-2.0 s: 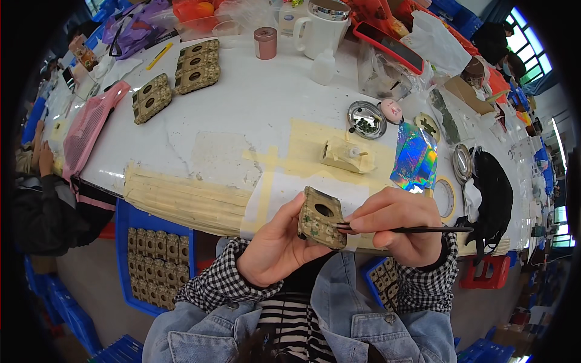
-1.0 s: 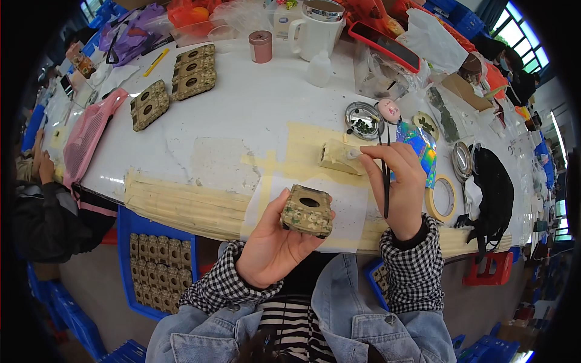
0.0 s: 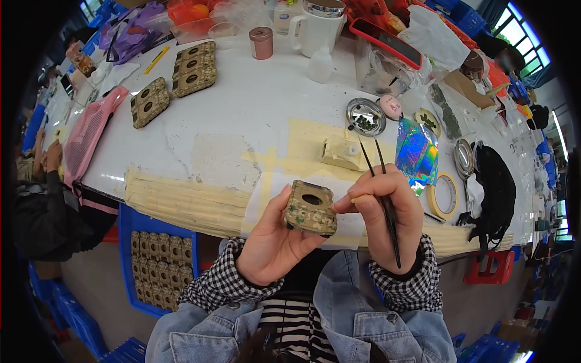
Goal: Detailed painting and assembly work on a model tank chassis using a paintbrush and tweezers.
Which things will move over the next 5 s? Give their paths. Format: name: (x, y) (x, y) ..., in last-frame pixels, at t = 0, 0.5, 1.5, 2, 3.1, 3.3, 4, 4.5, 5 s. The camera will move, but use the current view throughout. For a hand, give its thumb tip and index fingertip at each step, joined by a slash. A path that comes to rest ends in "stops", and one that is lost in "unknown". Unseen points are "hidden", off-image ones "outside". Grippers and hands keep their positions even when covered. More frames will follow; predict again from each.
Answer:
camouflage model tank chassis: (310, 208) (311, 208) (292, 201) (292, 202) (294, 202) (294, 202) (298, 202) (302, 201) (310, 208)
black tweezers: (386, 202) (390, 197) (393, 206) (388, 203) (389, 203) (389, 202) (388, 203) (412, 212) (411, 227)
left hand: (278, 188)/(321, 191) (278, 188)/(320, 191) (259, 183)/(306, 181) stops
right hand: (352, 198)/(355, 194) (367, 187)/(360, 183) (381, 201)/(368, 202) (374, 198)/(363, 201) (373, 199)/(363, 202) (374, 199)/(364, 201) (374, 199)/(364, 202) (402, 209)/(386, 201) (400, 237)/(374, 214)

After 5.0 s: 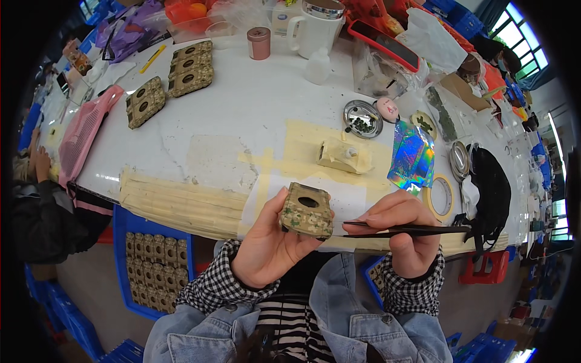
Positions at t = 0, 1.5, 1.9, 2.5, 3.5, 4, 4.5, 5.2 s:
black tweezers: (409, 231) (395, 217) (394, 215) (394, 217) (394, 217) (392, 215) (396, 222) (427, 223)
left hand: (276, 189)/(319, 193) (274, 191)/(315, 186) (274, 190)/(314, 185) (274, 192)/(315, 187) (274, 194)/(312, 185) (272, 193)/(309, 181) (273, 191)/(310, 181) (277, 187)/(319, 187)
right hand: (398, 240)/(372, 217) (391, 215)/(363, 212) (389, 213)/(362, 213) (388, 216)/(362, 213) (389, 217)/(363, 214) (390, 211)/(360, 215) (393, 221)/(362, 217) (386, 244)/(380, 217)

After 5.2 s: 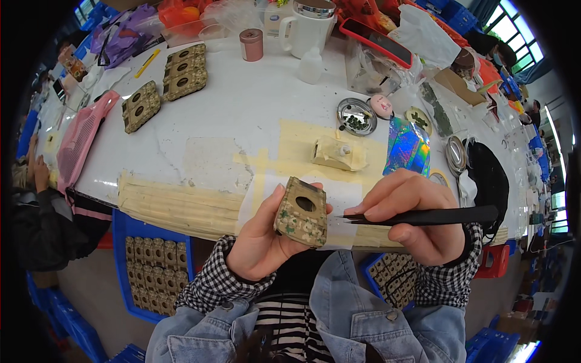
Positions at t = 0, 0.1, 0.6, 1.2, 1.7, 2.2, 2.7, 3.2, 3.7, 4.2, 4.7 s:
camouflage model tank chassis: (302, 211) (303, 213) (304, 215) (303, 215) (303, 215) (303, 215) (303, 215) (303, 215) (303, 215) (292, 222) (279, 230)
black tweezers: (421, 217) (418, 219) (402, 226) (399, 233) (396, 234) (397, 235) (396, 237) (395, 240) (397, 239) (395, 242) (409, 220)
right hand: (380, 239)/(374, 213) (370, 246)/(364, 218) (345, 253)/(344, 227) (345, 273)/(341, 229) (339, 256)/(343, 232) (340, 259)/(342, 232) unknown

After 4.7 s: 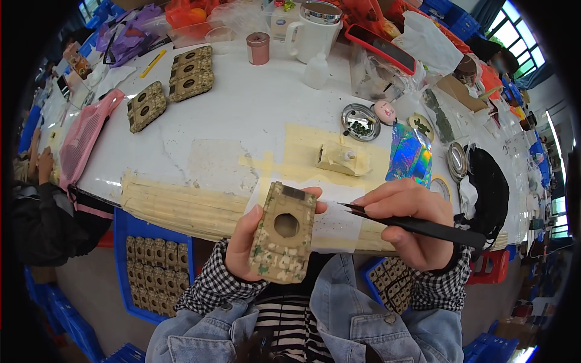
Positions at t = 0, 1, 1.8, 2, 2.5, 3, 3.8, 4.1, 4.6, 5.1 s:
camouflage model tank chassis: (284, 232) (291, 251) (304, 267) (307, 268) (307, 267) (306, 262) (308, 216) (306, 216) hidden hidden
black tweezers: (413, 224) (398, 236) (400, 185) (399, 184) (397, 185) (400, 182) (399, 213) (398, 214) (397, 219) (397, 223)
left hand: (253, 193)/(311, 189) (260, 217)/(325, 201) (283, 256)/(333, 224) (287, 260)/(334, 223) (289, 263)/(333, 221) (287, 249)/(331, 215) (273, 192)/(310, 180) (272, 193)/(310, 181) unknown
right hand: (371, 242)/(371, 209) (358, 247)/(363, 213) (395, 180)/(377, 193) (396, 178)/(376, 194) (392, 180)/(373, 195) (396, 177)/(377, 191) (394, 212)/(368, 210) (388, 214)/(365, 210) (389, 221)/(366, 212) (382, 225)/(363, 216)

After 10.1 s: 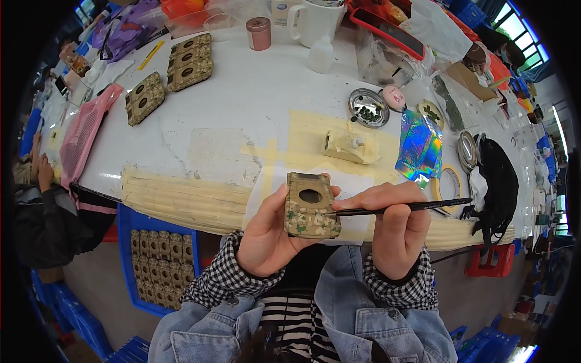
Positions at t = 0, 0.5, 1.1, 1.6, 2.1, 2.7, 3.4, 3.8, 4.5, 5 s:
black tweezers: (403, 207) (404, 209) (403, 209) (403, 209) (402, 208) (400, 208) (389, 260) (388, 260) (387, 259) (392, 254)
right hand: (392, 210)/(367, 202) (390, 211)/(366, 203) (397, 210)/(371, 203) (390, 212)/(368, 202) (390, 209)/(368, 202) (387, 209)/(364, 202) (364, 277)/(360, 229) (360, 276)/(357, 229) (343, 273)/(349, 230) (365, 269)/(359, 225)

